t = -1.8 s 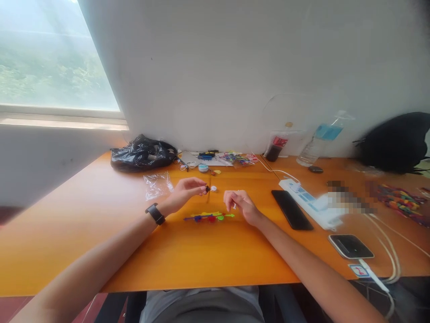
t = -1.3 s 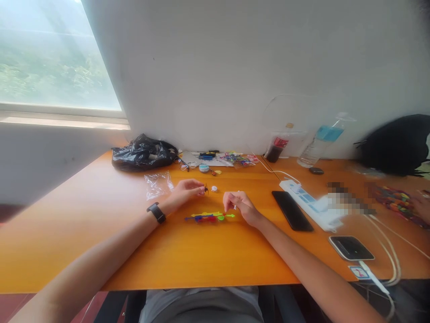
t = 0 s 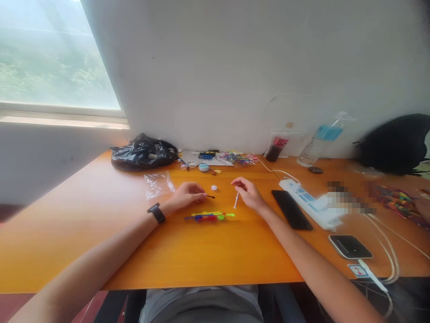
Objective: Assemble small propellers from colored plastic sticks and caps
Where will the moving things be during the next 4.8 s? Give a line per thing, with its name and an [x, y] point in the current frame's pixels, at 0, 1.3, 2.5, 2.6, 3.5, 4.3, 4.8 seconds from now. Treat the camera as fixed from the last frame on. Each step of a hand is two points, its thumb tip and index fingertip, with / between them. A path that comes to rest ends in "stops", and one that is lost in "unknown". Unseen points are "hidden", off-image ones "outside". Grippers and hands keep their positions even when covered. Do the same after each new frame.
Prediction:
black plastic propeller: [207, 196] [210, 207] stops
white plastic stick: [236, 199] [222, 184] [220, 187] [220, 187] [220, 187] [213, 199] [217, 196]
white plastic cap: [214, 188] [214, 188] [208, 197] [208, 197] [205, 191] [209, 189] [214, 195]
left hand: [209, 195]/[205, 196] [211, 196]/[212, 203] [211, 198]/[208, 198] [211, 199]/[209, 199] [208, 190]/[206, 189] [210, 189]/[211, 188] [215, 194]/[215, 195]
right hand: [235, 186]/[232, 187] [226, 189]/[225, 187] [226, 189]/[225, 189] [226, 189]/[226, 189] [229, 186]/[228, 186] [222, 197]/[220, 195] [220, 198]/[218, 196]

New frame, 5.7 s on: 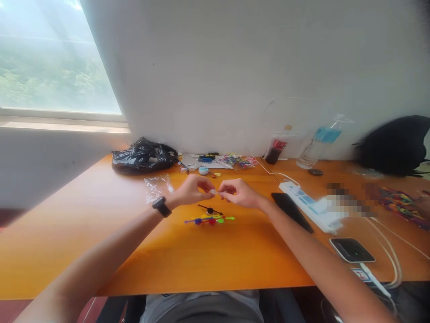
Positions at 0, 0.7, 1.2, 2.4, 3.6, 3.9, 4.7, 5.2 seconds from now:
white plastic stick: [217, 192] [206, 183] [204, 175] [204, 192] [200, 205] [203, 209] stops
white plastic cap: [213, 192] [208, 180] [204, 174] [202, 192] [202, 202] [204, 207] stops
small clear plastic bag: [158, 188] [158, 188] [158, 188] [158, 188] [158, 188] [158, 188] [163, 188] [175, 170]
left hand: [216, 195]/[214, 192] [208, 178]/[211, 179] [203, 175]/[205, 174] [202, 191]/[202, 191] [202, 203]/[205, 200] [201, 201]/[205, 198] [160, 186]/[160, 181] [170, 167]/[165, 170]
right hand: [221, 194]/[219, 196] [216, 178]/[213, 180] [217, 161]/[214, 151] [231, 149]/[232, 177] [209, 203]/[209, 201] [210, 204]/[209, 204] [208, 192]/[208, 195] [204, 182]/[203, 180]

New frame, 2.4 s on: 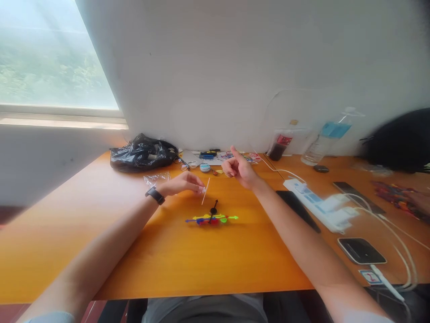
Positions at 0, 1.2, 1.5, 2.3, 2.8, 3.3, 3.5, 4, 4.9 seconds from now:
white plastic stick: [206, 191] [202, 204] [204, 208] stops
white plastic cap: [204, 190] [204, 201] [206, 206] stops
small clear plastic bag: [156, 180] [156, 180] [156, 180] [162, 186] [174, 168] [210, 168] [206, 166] [201, 165] [205, 161]
left hand: [204, 189]/[203, 190] [203, 201]/[206, 199] [203, 199]/[206, 197] [160, 184]/[159, 179] [170, 165]/[164, 168] [204, 163]/[199, 165] [200, 160]/[195, 164] [194, 159]/[186, 169] [190, 145]/[195, 159]
right hand: [235, 145]/[235, 174] [211, 202]/[211, 200] [212, 203]/[211, 203] [209, 190]/[209, 193] [206, 180]/[205, 177] [208, 169]/[210, 164] [214, 168]/[215, 164] [216, 170]/[217, 164] [221, 160]/[219, 162]

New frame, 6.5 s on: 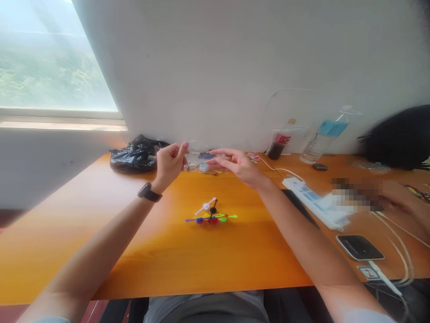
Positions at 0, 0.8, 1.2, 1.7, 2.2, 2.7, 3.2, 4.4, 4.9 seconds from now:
white plastic stick: [205, 207] [205, 207] [205, 207] [205, 207] [205, 207] [205, 207] [201, 212] [207, 167] hidden
white plastic cap: [206, 206] [206, 206] [206, 206] [206, 206] [206, 206] [206, 206] [205, 206] [206, 166] hidden
small clear plastic bag: [200, 159] [195, 155] [204, 172] [205, 163] [204, 167] [200, 165] [198, 165] [203, 164] [203, 164]
left hand: [188, 144]/[187, 157] [199, 158]/[192, 137] [207, 177]/[215, 151] [202, 176]/[201, 150] [203, 180]/[202, 154] [196, 179]/[197, 153] [197, 176]/[194, 152] [201, 175]/[200, 147] [199, 175]/[199, 150]
right hand: [216, 159]/[211, 153] [228, 144]/[205, 154] [209, 162]/[195, 164] [215, 162]/[213, 161] [208, 173]/[209, 172] [204, 194]/[202, 198] [203, 211]/[207, 215] [215, 160]/[212, 160] [219, 206]/[213, 208]

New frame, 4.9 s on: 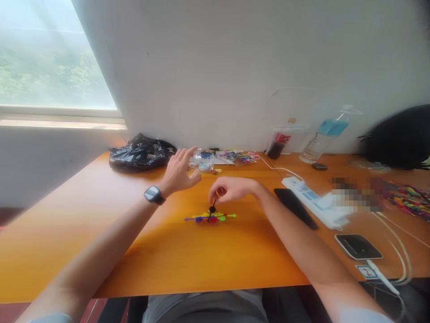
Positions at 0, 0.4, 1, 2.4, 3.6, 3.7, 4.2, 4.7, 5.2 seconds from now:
black plastic propeller: [212, 210] [212, 210] [219, 186] [207, 172] [200, 179] [197, 177] [194, 176] [196, 180] [199, 185]
white plastic stick: hidden hidden hidden hidden [213, 190] [211, 189] [204, 184] [204, 186] [208, 193]
small clear plastic bag: [203, 162] [203, 163] [203, 163] [206, 165] [203, 171] [202, 170] [197, 172] [199, 175] [202, 180]
yellow plastic propeller: [205, 215] [205, 215] [205, 215] [205, 215] [205, 215] [205, 215] [205, 215] [204, 211] [215, 158]
left hand: [199, 174]/[198, 148] [199, 174]/[199, 149] [200, 174]/[199, 150] [205, 177]/[208, 152] [214, 184]/[215, 181] [212, 181]/[212, 179] [206, 182]/[204, 175] [209, 184]/[207, 177] [213, 189]/[211, 181]
right hand: [219, 205]/[213, 207] [216, 212]/[210, 216] [220, 190]/[220, 189] [214, 163]/[211, 168] [216, 160]/[216, 157] [217, 159]/[217, 154] [215, 208]/[216, 208] [210, 214]/[213, 213] [219, 158]/[219, 162]

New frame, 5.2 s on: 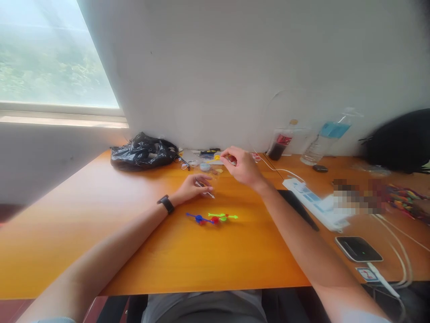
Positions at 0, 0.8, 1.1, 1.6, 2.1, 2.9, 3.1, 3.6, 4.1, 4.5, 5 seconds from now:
yellow plastic propeller: [218, 158] [213, 181] [202, 184] [200, 183] [201, 185] [203, 186] [203, 186] [201, 184] hidden hidden hidden
blue plastic propeller: [199, 219] [199, 219] [199, 219] [195, 216] [204, 177] [209, 183] [209, 183] [207, 182] hidden hidden hidden
red plastic propeller: [215, 220] [215, 220] [215, 220] [215, 220] [215, 220] [215, 220] [215, 220] [215, 220] [207, 219] [205, 177] [217, 158]
right hand: [221, 159]/[221, 162] [217, 172]/[209, 174] [215, 170]/[212, 174] [198, 222]/[205, 221] [204, 175]/[206, 178] [218, 169]/[209, 168] [216, 167]/[208, 165] [221, 221]/[222, 214] [210, 225]/[210, 225] [205, 173]/[202, 173] [218, 158]/[214, 159]

